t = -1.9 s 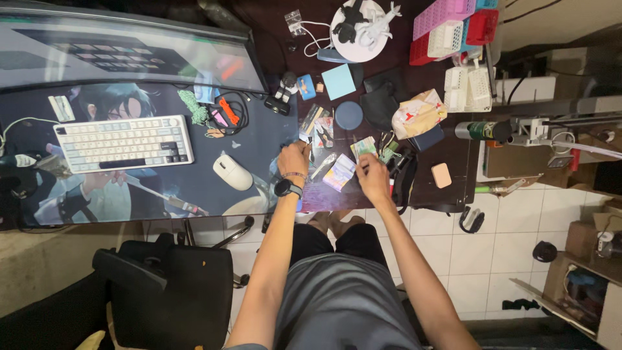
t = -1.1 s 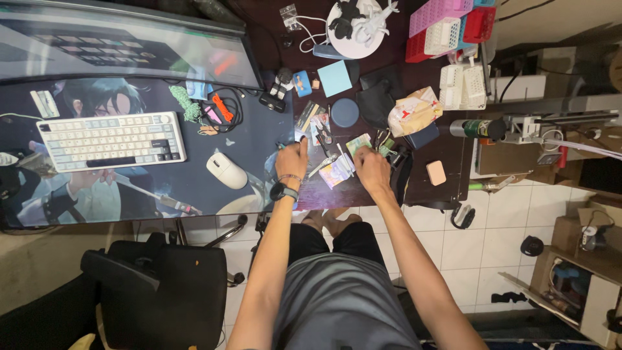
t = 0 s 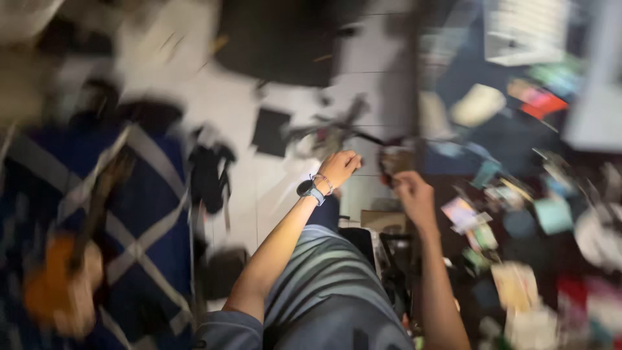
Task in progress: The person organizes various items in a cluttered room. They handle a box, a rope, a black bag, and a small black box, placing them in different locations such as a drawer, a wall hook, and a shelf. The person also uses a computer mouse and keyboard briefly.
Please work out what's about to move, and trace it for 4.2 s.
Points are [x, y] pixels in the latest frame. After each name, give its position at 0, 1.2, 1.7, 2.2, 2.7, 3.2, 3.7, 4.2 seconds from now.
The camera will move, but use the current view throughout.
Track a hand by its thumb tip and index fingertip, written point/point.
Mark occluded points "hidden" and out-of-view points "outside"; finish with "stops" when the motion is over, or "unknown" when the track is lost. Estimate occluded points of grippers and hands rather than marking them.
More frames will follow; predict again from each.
dark fabric cap with neck flap: [208, 180] [208, 180] [208, 180] [208, 180] [217, 192] [238, 206] [239, 211] [215, 258]
long metal ruler: hidden [203, 201] [203, 201] [211, 201] [211, 213] [210, 227] stops
left hand: [358, 161]/[354, 169] [208, 271]/[212, 268] [222, 227]/[224, 224] [224, 214]/[223, 211] [220, 208]/[213, 209] [235, 221]/[229, 219] [231, 234]/[226, 229] [224, 291]/[216, 285]
right hand: [403, 184]/[397, 178] [234, 241]/[231, 241] [222, 202]/[222, 200] [220, 197]/[218, 186] [238, 207]/[239, 207] [237, 189]/[235, 194] [231, 191]/[232, 189] [208, 247]/[207, 246]

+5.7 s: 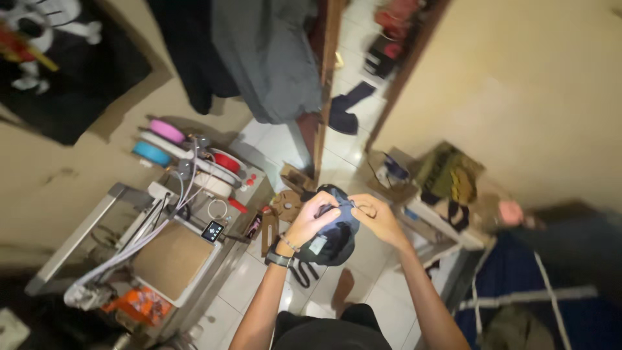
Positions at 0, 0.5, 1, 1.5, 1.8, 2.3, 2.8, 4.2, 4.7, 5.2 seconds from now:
dark fabric cap with neck flap: [330, 231] [343, 157] [325, 152] [347, 139] [340, 136] outside outside outside outside hidden
reddish-brown door: [319, 87] [319, 87] [326, 98] [347, 88] [370, 64] outside stops
left hand: [340, 214]/[338, 207] [312, 131]/[307, 128] [306, 119]/[302, 122] [309, 108]/[309, 110] [300, 96]/[302, 92] outside outside outside outside outside
right hand: [353, 210]/[347, 199] [330, 95]/[328, 85] [360, 55]/[335, 34] [383, 53]/[380, 28] [401, 38]/outside outside outside unknown

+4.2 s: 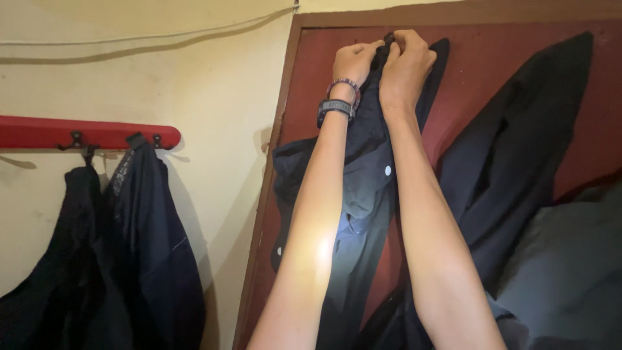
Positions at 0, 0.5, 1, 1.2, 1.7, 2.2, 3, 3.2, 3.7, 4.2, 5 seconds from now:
dark fabric cap with neck flap: [345, 170] [340, 223] hidden hidden hidden hidden hidden hidden hidden hidden hidden
left hand: [379, 42]/[378, 51] [361, 112]/[355, 84] outside outside unknown
right hand: [395, 44]/[397, 34] [367, 106]/[377, 81] outside outside unknown

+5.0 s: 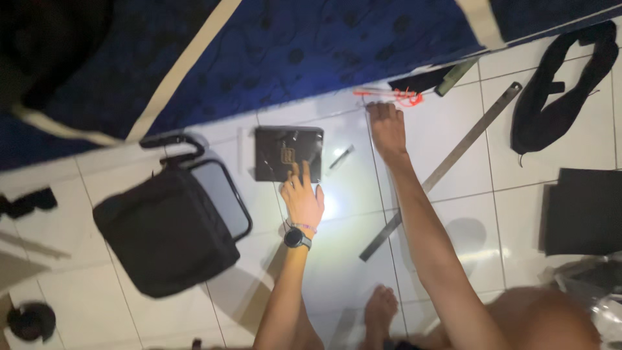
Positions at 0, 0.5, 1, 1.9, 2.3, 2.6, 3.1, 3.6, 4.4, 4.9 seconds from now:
flattened black box with gold logo: [287, 154] [286, 204] [210, 286] outside outside outside outside [251, 291] [328, 225] [470, 301]
small clear plastic tube: [341, 157] [339, 150] [265, 166] [270, 217] [233, 226] [190, 281] hidden hidden hidden hidden
left hand: [320, 187]/[304, 162] [296, 200]/[257, 196] [271, 199]/[269, 186] [251, 241]/[248, 231] [246, 246]/[245, 233] [237, 260]/[234, 254] [260, 255]/[260, 248] [301, 200]/[274, 198] [359, 200]/[351, 183] [423, 251]/[420, 224]
right hand: [373, 122]/[371, 107] [341, 154]/[347, 146] [282, 174]/[288, 162] [279, 228]/[276, 211] [241, 234]/[236, 214] [211, 274]/[201, 253] [288, 215]/[281, 212] [348, 166]/[354, 146] [383, 196]/[386, 186] [461, 265]/[479, 253]

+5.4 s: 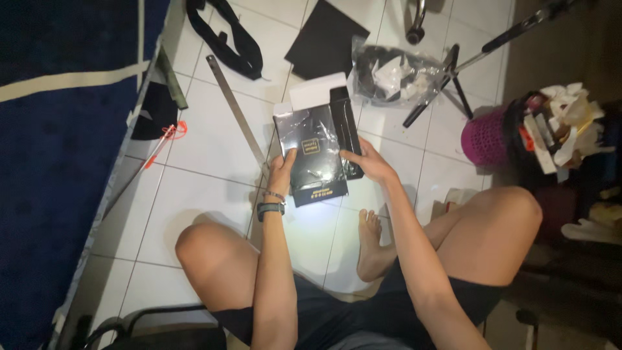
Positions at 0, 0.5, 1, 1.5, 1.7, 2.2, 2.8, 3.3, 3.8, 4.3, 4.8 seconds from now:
flattened black box with gold logo: [316, 144] [358, 134] [449, 15] outside outside outside outside outside [599, 17] [571, 68] [561, 37]
clear plastic bag of scraps: [397, 78] [397, 78] [397, 78] [397, 78] [397, 78] [397, 78] [397, 78] [397, 78] [397, 78] [385, 76] [350, 72]
left hand: [294, 150]/[296, 153] [306, 156]/[300, 142] [317, 115]/[304, 107] [316, 129]/[309, 125] [329, 120]/[322, 114] [362, 93]/[355, 77] [360, 122]/[369, 116] [392, 108]/[376, 101] [425, 89]/[414, 85] [421, 88]/[426, 80] [372, 74]/[385, 52]
right hand: [340, 152]/[338, 133] [345, 148]/[338, 142] [333, 106]/[328, 90] [338, 113]/[321, 111] [334, 115]/[326, 115] [398, 90]/[388, 68] [426, 89]/[404, 87] [405, 105]/[396, 97] [436, 97]/[434, 89] [504, 106]/[511, 106] [461, 82]/[462, 87]

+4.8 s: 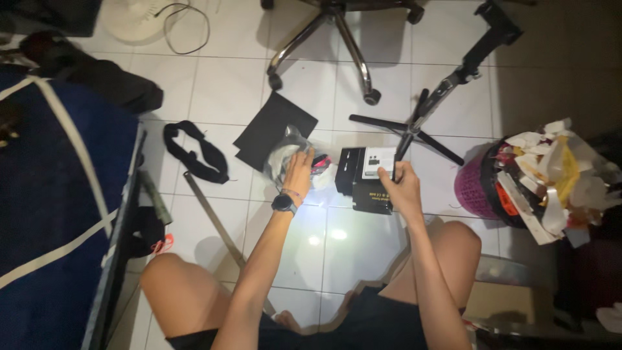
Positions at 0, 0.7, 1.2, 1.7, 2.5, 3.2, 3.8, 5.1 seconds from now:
flattened black box with gold logo: [369, 179] [300, 193] [291, 210] [302, 209] [286, 200] [287, 198] [280, 190] hidden
clear plastic bag of scraps: [294, 163] [276, 192] [302, 193] [299, 198] [295, 194] [296, 191] [285, 181] [357, 173]
left hand: [303, 171]/[310, 147] [273, 205]/[271, 194] [279, 208]/[280, 205] [279, 213]/[281, 215] [273, 210]/[278, 212] [274, 213]/[277, 207] [262, 202]/[268, 206] [175, 238]/[173, 232]
right hand: [380, 169]/[388, 170] [293, 171]/[309, 164] [280, 200]/[287, 174] [287, 202]/[288, 184] [285, 208]/[289, 179] [281, 203]/[276, 182] [291, 220]/[306, 184] [335, 214]/[331, 211]

